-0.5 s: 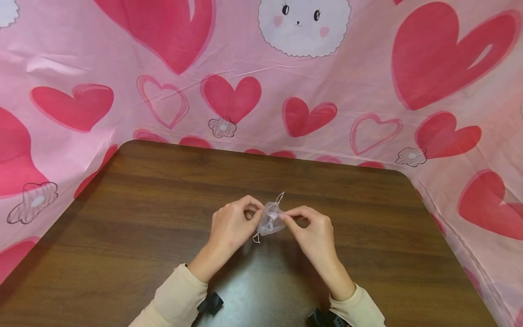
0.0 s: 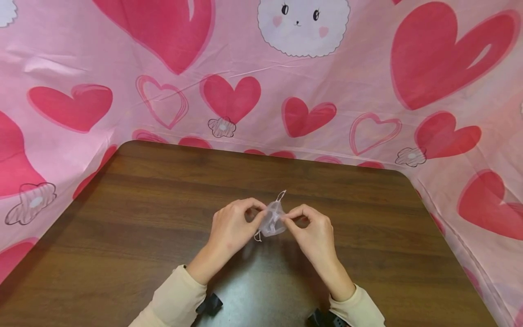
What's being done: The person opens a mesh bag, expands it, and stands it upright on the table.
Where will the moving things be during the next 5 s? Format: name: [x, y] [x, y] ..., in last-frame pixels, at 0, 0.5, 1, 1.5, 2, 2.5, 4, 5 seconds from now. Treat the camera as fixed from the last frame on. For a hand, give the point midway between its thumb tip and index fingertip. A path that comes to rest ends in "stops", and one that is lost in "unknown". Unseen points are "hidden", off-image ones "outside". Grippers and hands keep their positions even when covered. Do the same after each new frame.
small white mesh drawstring bag: [273, 220] [273, 221] [272, 226] [274, 234] [270, 228] [272, 228] [271, 220] [273, 229]

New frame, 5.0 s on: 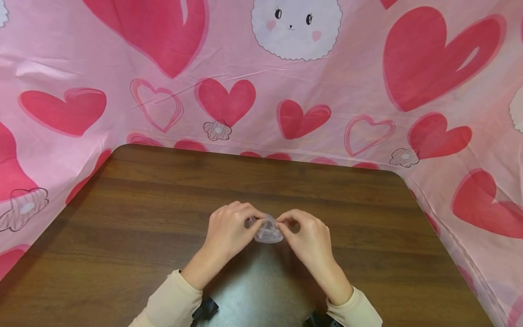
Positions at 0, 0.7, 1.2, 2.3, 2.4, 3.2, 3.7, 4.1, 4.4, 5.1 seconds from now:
left hand: [264, 221] [256, 214] [260, 217] [263, 221] [262, 220] [263, 221] [264, 222] [261, 220] [267, 224] [262, 221]

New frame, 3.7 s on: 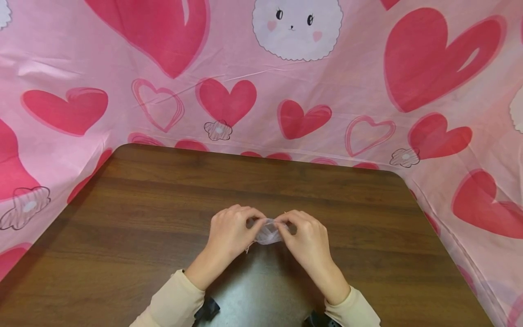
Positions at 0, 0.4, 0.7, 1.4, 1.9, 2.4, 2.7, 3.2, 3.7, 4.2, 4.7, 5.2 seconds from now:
small white mesh drawstring bag: [268, 233] [266, 228] [271, 232] [268, 227] [272, 234] [268, 228] [268, 224] [269, 223] [267, 230] [266, 221] [270, 220] [271, 225]
left hand: [264, 221] [262, 220] [267, 223] [263, 220] [269, 226] [262, 218] [261, 217] [264, 219] [263, 216] [258, 210] [261, 213] [264, 215]

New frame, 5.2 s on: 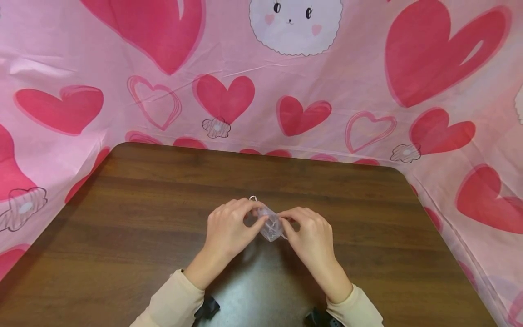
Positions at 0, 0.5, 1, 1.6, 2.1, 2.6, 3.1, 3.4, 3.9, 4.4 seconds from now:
small white mesh drawstring bag: [270, 224] [265, 224] [263, 217] [262, 209] [263, 212] [271, 206] [268, 205] [264, 209] [262, 218] [265, 228]
left hand: [264, 214] [258, 211] [254, 203] [248, 197] [251, 201] [252, 202] [248, 194] [249, 192] [254, 203] [254, 217]
right hand: [281, 219] [276, 219] [282, 214] [282, 214] [281, 216] [288, 211] [285, 208] [280, 210] [276, 211] [278, 221]

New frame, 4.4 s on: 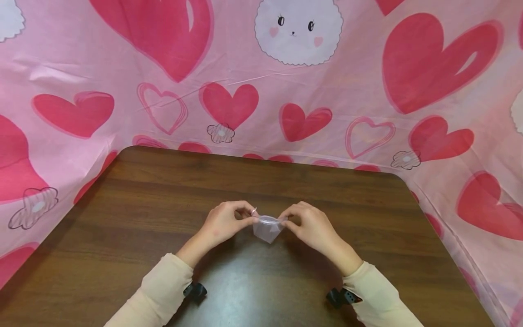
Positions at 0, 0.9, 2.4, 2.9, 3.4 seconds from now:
left hand: [257, 219] [249, 219] [268, 222] [262, 226] [269, 227]

